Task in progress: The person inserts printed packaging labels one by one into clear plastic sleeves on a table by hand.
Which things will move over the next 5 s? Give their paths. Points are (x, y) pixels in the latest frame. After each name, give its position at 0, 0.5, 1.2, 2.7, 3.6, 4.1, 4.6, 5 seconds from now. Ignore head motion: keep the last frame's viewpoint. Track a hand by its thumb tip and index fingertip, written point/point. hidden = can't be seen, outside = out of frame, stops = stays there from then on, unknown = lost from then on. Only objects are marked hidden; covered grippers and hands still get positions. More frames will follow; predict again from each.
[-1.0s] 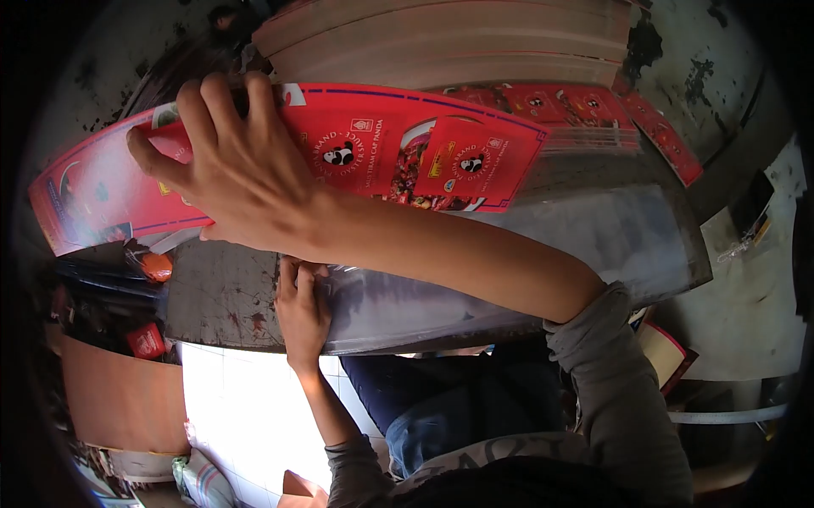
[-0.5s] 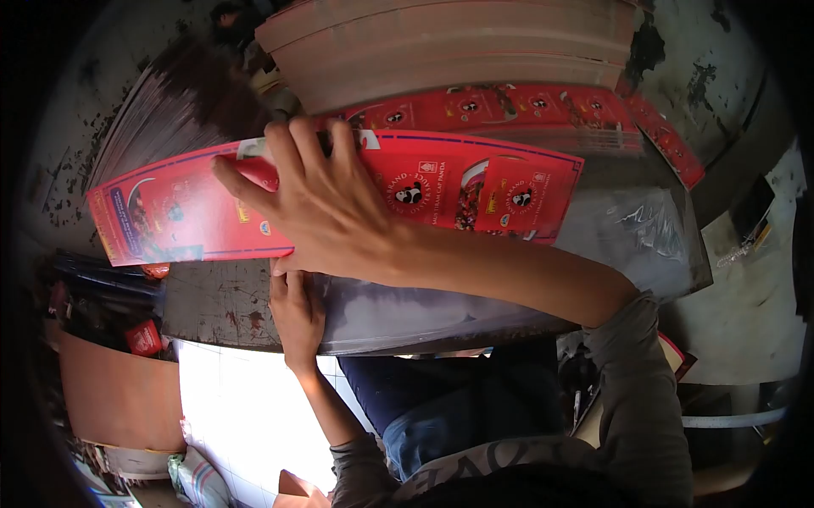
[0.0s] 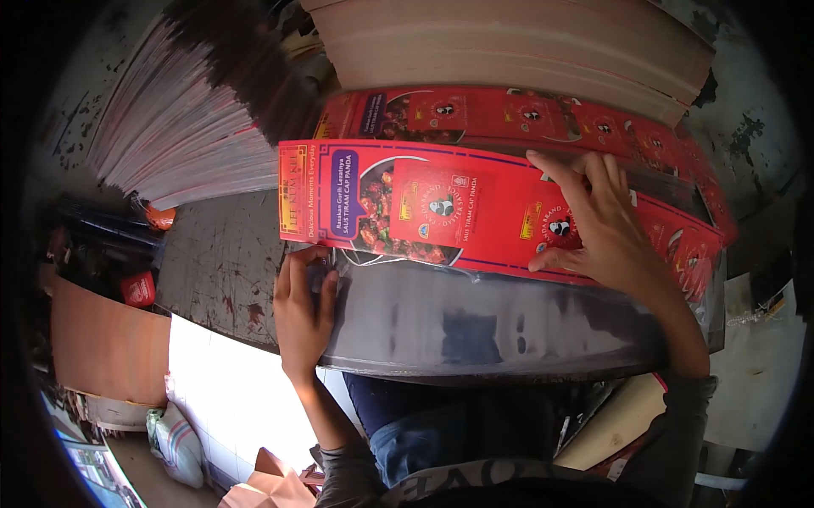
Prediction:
clear plastic sleeve: (509, 317) (496, 324) (489, 326) stops
right hand: (532, 266)/(540, 163) (561, 237)/(582, 199) (565, 232)/(577, 182) (570, 226)/(588, 182) (575, 230)/(594, 186) (573, 230)/(592, 188) stops

